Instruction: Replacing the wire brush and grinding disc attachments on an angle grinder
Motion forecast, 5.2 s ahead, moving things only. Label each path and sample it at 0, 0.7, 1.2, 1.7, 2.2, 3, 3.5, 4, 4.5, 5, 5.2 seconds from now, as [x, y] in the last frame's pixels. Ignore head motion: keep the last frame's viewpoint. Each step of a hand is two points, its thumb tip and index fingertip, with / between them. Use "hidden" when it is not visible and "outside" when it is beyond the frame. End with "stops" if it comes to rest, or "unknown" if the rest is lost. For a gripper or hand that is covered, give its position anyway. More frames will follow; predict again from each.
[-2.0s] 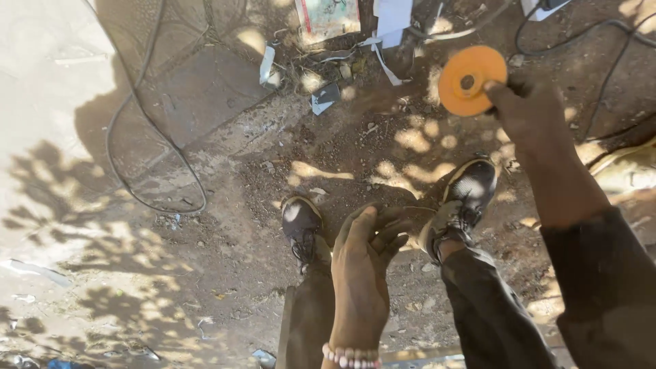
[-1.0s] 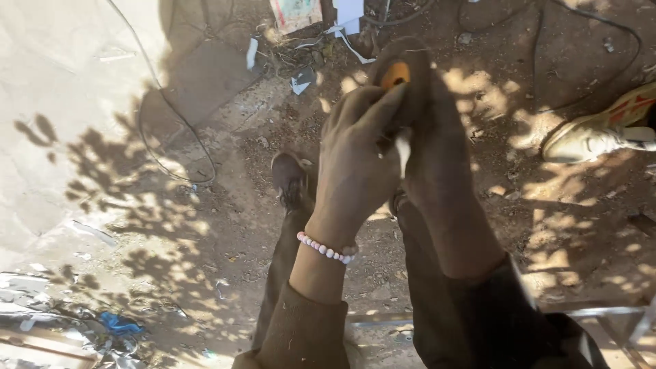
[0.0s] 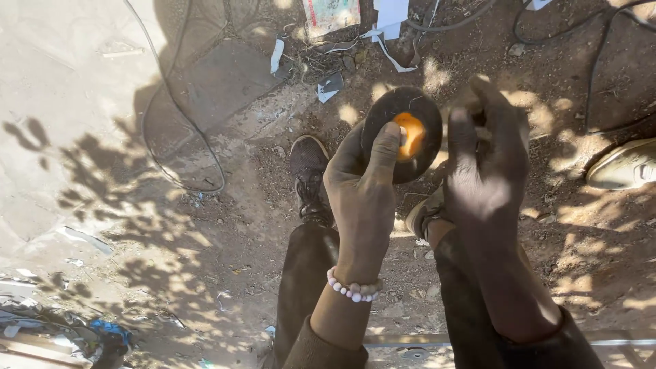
black and orange grinding disc: [403, 134] [401, 137] [426, 126] [455, 86] [382, 89] [385, 76] [459, 26] [374, 71] [387, 67] [390, 64] [385, 69]
left hand: [398, 130]/[401, 119] [364, 110]/[393, 118] [400, 111]/[405, 100] [380, 96]/[343, 84] [375, 97]/[347, 68] [370, 88]/[346, 67] [356, 95]/[322, 56] [371, 88]/[366, 74] [388, 90]/[376, 79] [386, 87]/[375, 73] [380, 87]/[372, 75]
right hand: [457, 114]/[461, 102] [420, 125]/[435, 87] [440, 117]/[447, 96] [482, 82]/[487, 74] [424, 115]/[437, 50] [435, 85]/[458, 41] [475, 70]/[468, 71] [435, 101]/[442, 57] [406, 104]/[402, 68] [413, 110]/[424, 48] [410, 110]/[436, 44]

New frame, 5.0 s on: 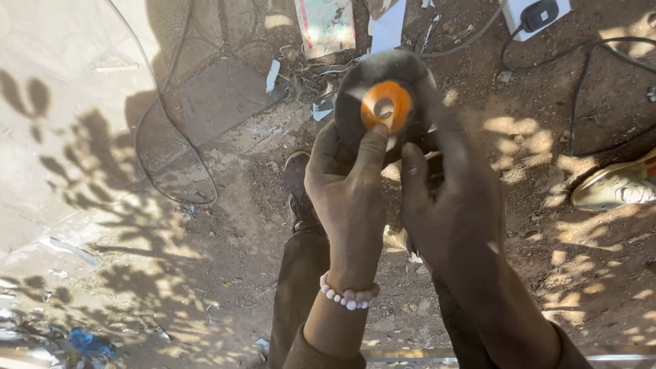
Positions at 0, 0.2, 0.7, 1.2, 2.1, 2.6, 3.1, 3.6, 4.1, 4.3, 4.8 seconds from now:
black and orange grinding disc: [385, 107] [380, 111] [379, 127] [381, 146] [361, 146] [409, 123] [391, 108] [362, 107] [371, 106] stops
left hand: [381, 129]/[370, 113] [376, 129]/[367, 115] [385, 127]/[385, 120] [308, 122]/[371, 113] [295, 123]/[355, 128] [362, 123]/[360, 105] [372, 123]/[348, 109] [350, 124]/[324, 112] [357, 123]/[332, 114] [353, 123]/[327, 113] [357, 122]/[333, 116]
right hand: [407, 152]/[417, 96] [403, 151]/[428, 90] [412, 145]/[456, 81] [405, 144]/[412, 85] [401, 140]/[419, 73] [430, 124]/[436, 110] [442, 120]/[449, 87] [472, 114]/[466, 94] [429, 121]/[437, 106] [476, 112]/[475, 99] [411, 131]/[422, 108]

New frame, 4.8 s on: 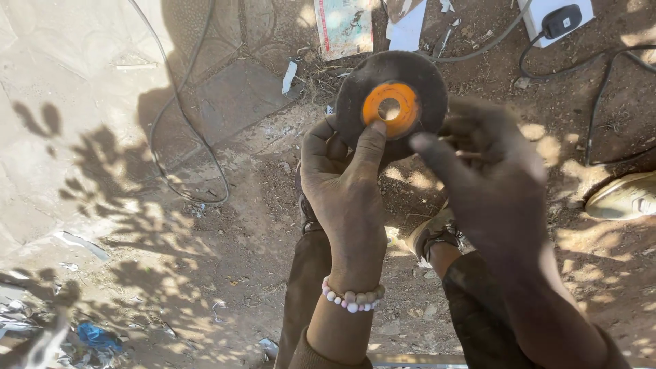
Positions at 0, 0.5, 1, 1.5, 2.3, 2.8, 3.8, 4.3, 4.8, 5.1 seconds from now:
black and orange grinding disc: [390, 108] [417, 106] [424, 111] [388, 115] [403, 118] [403, 124] [413, 126] [443, 103] [421, 104] [434, 99]
left hand: [379, 125]/[354, 118] [394, 125]/[379, 111] [386, 125]/[334, 83] [385, 120]/[377, 110] [388, 116]/[392, 109] [390, 116]/[390, 103] [385, 117]/[392, 108] [402, 124]/[385, 99] [392, 125]/[374, 99] [398, 122]/[371, 95]
right hand: [433, 135]/[445, 112] [434, 134]/[437, 116] [449, 128]/[442, 110] [458, 123]/[469, 84] [439, 123]/[458, 93] [484, 104]/[499, 86] [462, 113]/[460, 97] [482, 107]/[486, 99] [479, 104]/[464, 107] [488, 101]/[469, 114]

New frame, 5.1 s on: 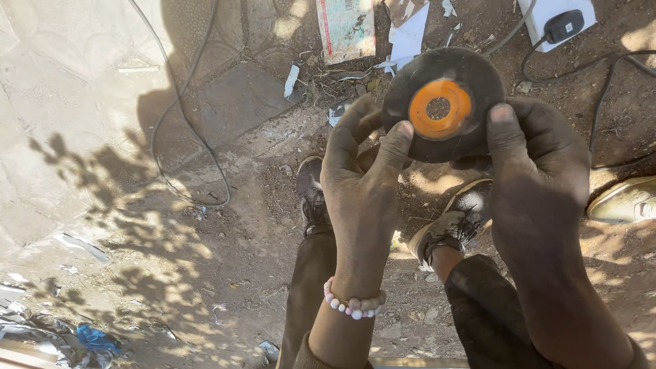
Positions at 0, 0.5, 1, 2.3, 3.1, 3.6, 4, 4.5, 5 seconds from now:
black and orange grinding disc: [441, 107] [418, 112] [435, 118] [455, 104] [440, 107] [411, 103] stops
left hand: [405, 130]/[378, 102] [393, 130]/[376, 105] [407, 132]/[389, 101] [393, 127]/[388, 109] [416, 129]/[396, 100] [392, 126]/[375, 106] stops
right hand: [495, 109]/[476, 121] [506, 100]/[482, 118] [466, 119]/[458, 102] [488, 109]/[476, 100] [476, 112]/[460, 101] [470, 115]/[455, 107] [466, 119]/[451, 109] [474, 120]/[484, 89] [455, 122]/[500, 62]

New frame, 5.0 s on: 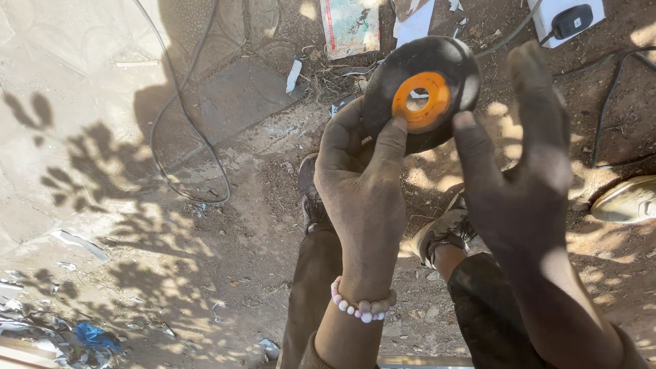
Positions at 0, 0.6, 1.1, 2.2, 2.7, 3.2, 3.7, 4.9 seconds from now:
black and orange grinding disc: [419, 96] [414, 105] [412, 100] [403, 98] [459, 96] [430, 114] [407, 124] [381, 121]
left hand: [401, 123]/[380, 102] [396, 124]/[378, 104] [396, 122]/[379, 104] [380, 117]/[361, 100] [417, 123]/[359, 82] [401, 115]/[381, 95] [401, 118]/[396, 102] [365, 115]/[367, 104]
right hand: [466, 119]/[515, 57] [430, 136]/[435, 95] [439, 131]/[490, 61] [443, 124]/[488, 71] [467, 116]/[478, 102] [450, 133]/[451, 113] [447, 136]/[489, 64] [426, 140]/[448, 84]

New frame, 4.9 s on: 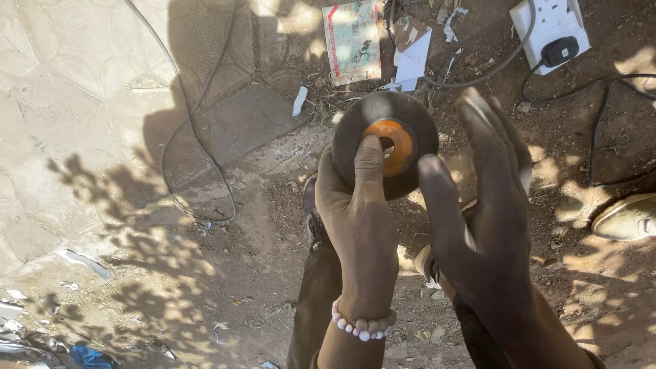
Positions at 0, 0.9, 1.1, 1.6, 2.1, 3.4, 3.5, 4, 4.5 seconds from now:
black and orange grinding disc: [385, 146] [386, 146] [388, 149] [390, 150] [415, 146] [402, 162] [432, 146] [400, 171] [436, 188]
left hand: [371, 141]/[372, 130] [369, 142]/[367, 131] [373, 143]/[373, 136] [380, 142]/[381, 140] [403, 144]/[391, 127] [303, 152]/[366, 91] [292, 153]/[358, 93] [298, 149]/[369, 98] [306, 147]/[369, 101]
right hand: [428, 165]/[447, 114] [441, 153]/[461, 111] [424, 159]/[436, 118] [412, 168]/[430, 114] [440, 153]/[448, 129] [457, 165]/[455, 135] [457, 153]/[456, 136] [438, 165]/[434, 150] [445, 171]/[425, 171]

